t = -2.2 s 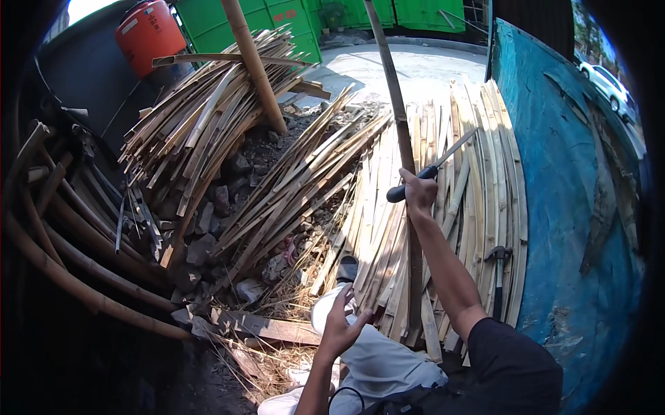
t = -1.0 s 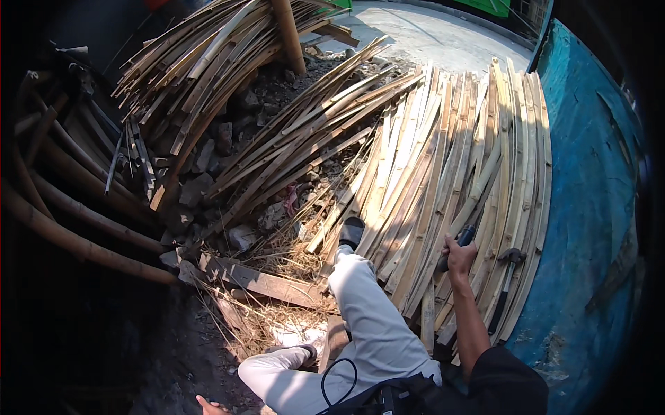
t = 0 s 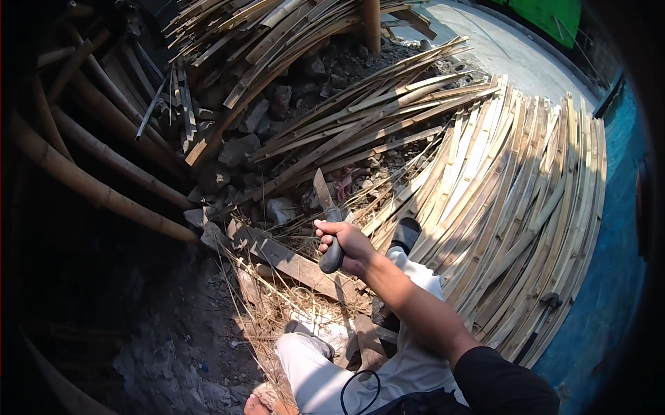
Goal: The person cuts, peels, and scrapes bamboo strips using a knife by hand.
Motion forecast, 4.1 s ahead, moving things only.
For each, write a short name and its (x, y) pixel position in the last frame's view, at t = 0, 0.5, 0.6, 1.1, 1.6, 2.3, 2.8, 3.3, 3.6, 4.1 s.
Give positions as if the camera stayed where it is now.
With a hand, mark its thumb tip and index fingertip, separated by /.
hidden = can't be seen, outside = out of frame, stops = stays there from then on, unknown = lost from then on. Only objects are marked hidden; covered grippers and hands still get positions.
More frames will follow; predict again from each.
knife with black handle: (331, 213) (329, 241) (332, 225) (385, 212) (399, 209) (386, 203) (384, 203) (338, 243) (360, 226) (376, 212)
wide brown bamboo strip: (337, 139) (337, 139) (337, 139) (337, 139) (337, 139) (355, 134) (324, 186) (286, 316) (275, 309) (306, 263)
left hand: (256, 392)/(260, 393) (269, 282)/(270, 286) (280, 242)/(280, 244) (321, 174)/(313, 173) (326, 176)/(309, 160) (318, 183)/(321, 187) (256, 302)/(246, 301) (247, 376)/(235, 365) (240, 334)/(216, 304) (270, 352)/(266, 348)
right hand: (318, 219)/(323, 222) (315, 237)/(315, 239) (321, 226)/(322, 229) (376, 214)/(379, 218) (389, 213)/(393, 218) (373, 203)/(373, 207) (364, 193)/(362, 195) (323, 208)/(322, 214) (346, 205)/(347, 213) (366, 187)/(358, 191)

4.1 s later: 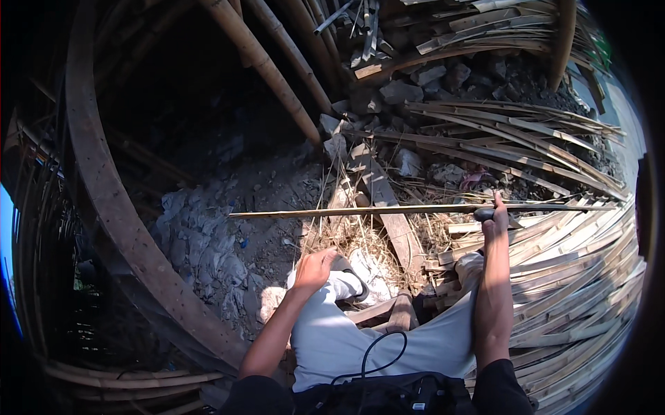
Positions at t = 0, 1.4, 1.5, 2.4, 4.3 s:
knife with black handle: (490, 214) (427, 225) (441, 227) (476, 172) (442, 291)
wide brown bamboo strip: (416, 210) (400, 205) (332, 196) (251, 171) (260, 173)
left hand: (336, 254)/(333, 250) (181, 169)/(204, 193) (156, 153)/(174, 177) (106, 66)/(106, 87) (119, 65)/(110, 85)
right hand: (497, 187)/(489, 187) (434, 197)/(427, 203) (449, 202)/(444, 207) (464, 192)/(465, 206) (412, 283)/(417, 280)

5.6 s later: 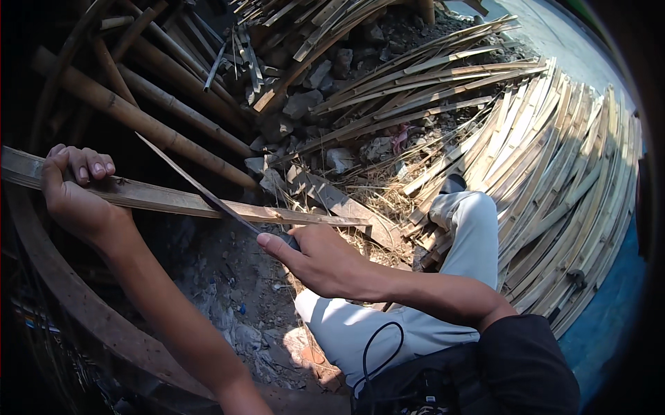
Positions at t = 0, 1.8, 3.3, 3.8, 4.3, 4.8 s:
knife with black handle: (223, 205) (298, 224) (356, 241) (359, 240) (322, 237) (325, 236)
wide brown bamboo strip: (177, 202) (224, 220) (222, 249) stops
left hand: (64, 144)/(72, 146) (55, 172)/(58, 177) (57, 226)/(57, 221) (56, 223)/(55, 222) (51, 218)/(49, 218) (52, 227)/(51, 224)
right hand: (271, 237)/(315, 267) (320, 260)/(325, 258) (369, 257)/(373, 260) (371, 261)/(376, 263) (354, 262)/(359, 262) (356, 262)/(362, 263)

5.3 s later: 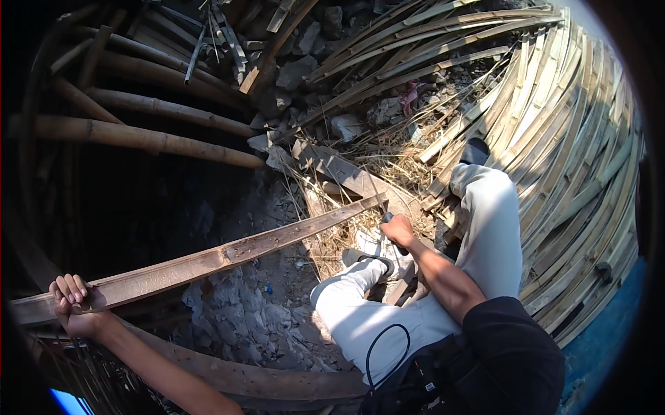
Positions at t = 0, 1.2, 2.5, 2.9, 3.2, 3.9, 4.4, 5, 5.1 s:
knife with black handle: (382, 207) outside (408, 230) (400, 211) (357, 209) (311, 213) (329, 210) (364, 209) (349, 211)
wide brown bamboo strip: (203, 264) (404, 10) (202, 299) (210, 257) (221, 238) (240, 229) (240, 234) stops
left hand: (65, 297)/(62, 294) (393, 236)/(387, 212) (107, 319)/(126, 323) (108, 263)/(125, 269) (104, 249)/(122, 256) (101, 237)/(112, 245) (102, 246)/(113, 253) (104, 249)/(114, 257) (105, 249)/(115, 260)
right hand: (384, 221)/(391, 224) outside (392, 235)/(389, 238) (392, 226)/(406, 232) (369, 229)/(379, 231) (348, 234)/(353, 235) (359, 232)/(364, 232) (382, 231)/(387, 232) (367, 234)/(373, 236)

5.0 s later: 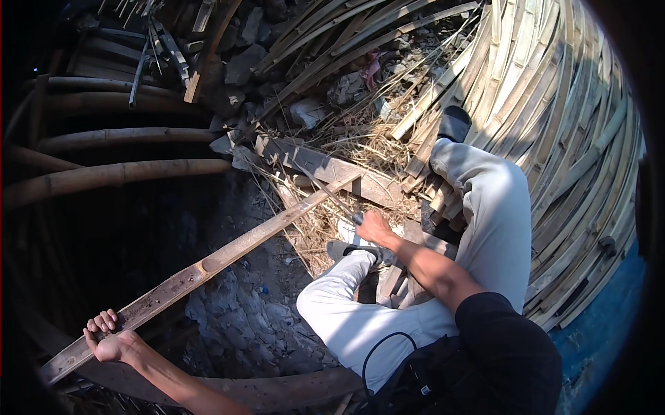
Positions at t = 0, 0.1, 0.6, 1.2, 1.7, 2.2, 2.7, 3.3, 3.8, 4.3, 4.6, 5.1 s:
knife with black handle: (338, 202) (321, 208) (368, 200) (376, 191) (196, 215) (216, 137) hidden (637, 163) hidden hidden (628, 230) (606, 194)
wide brown bamboo strip: (205, 270) (203, 270) (211, 275) (181, 339) (164, 359) (55, 169) outside (488, 55) (588, 105) (574, 126) (574, 126) hidden
left hand: (84, 322)/(95, 327) (85, 323)/(96, 330) (102, 353)/(111, 356) (118, 372)/(126, 368) (126, 386)/(130, 375) (255, 303)/(168, 252) (352, 237)/(303, 214) (320, 248)/(307, 232) (566, 169)/(556, 167) (530, 174)/(524, 162) (309, 242)/(319, 249) (322, 340)/(325, 337)
right hand: (361, 224)/(367, 223) (345, 230)/(352, 231) (376, 215)/(382, 214) (378, 211)/(384, 213) (249, 294)/(253, 244) (240, 216)/(265, 194) unknown

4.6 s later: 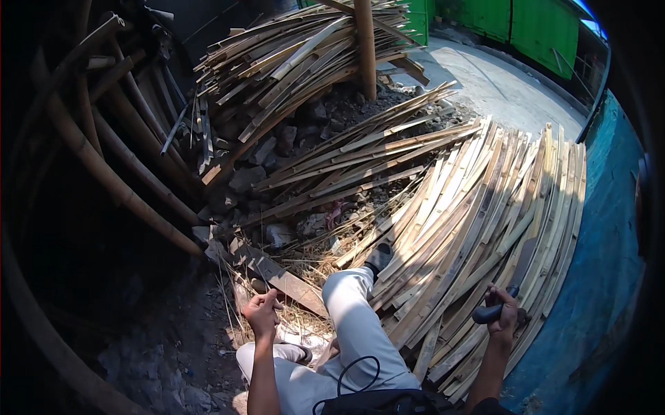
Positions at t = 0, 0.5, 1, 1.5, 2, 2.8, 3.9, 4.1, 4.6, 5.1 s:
knife with black handle: (515, 282) (472, 262) (463, 271) (500, 291) (498, 290) (458, 250) (352, 222) (369, 207) (381, 205) (370, 203)
thin brown bamboo strip: (332, 197) (332, 197) (332, 197) (332, 197) (332, 197) (332, 197) (332, 197) (332, 197) (351, 205) (340, 191)
left hand: (270, 287)/(274, 297) (248, 398)/(251, 397) (249, 408)/(257, 406) (249, 408)/(254, 409) outside (225, 408)/(239, 413) (332, 213)/(328, 215) (335, 209)/(331, 204) (333, 211)/(332, 207) (328, 202)/(322, 178)
right hand: (501, 283)/(498, 283) (455, 269)/(452, 268) (447, 272)/(443, 272) (488, 284)/(489, 287) (487, 285)/(488, 289) (439, 250)/(439, 255) (347, 231)/(348, 233) (361, 216)/(360, 219) (374, 212)/(374, 214) (365, 212)/(365, 215)

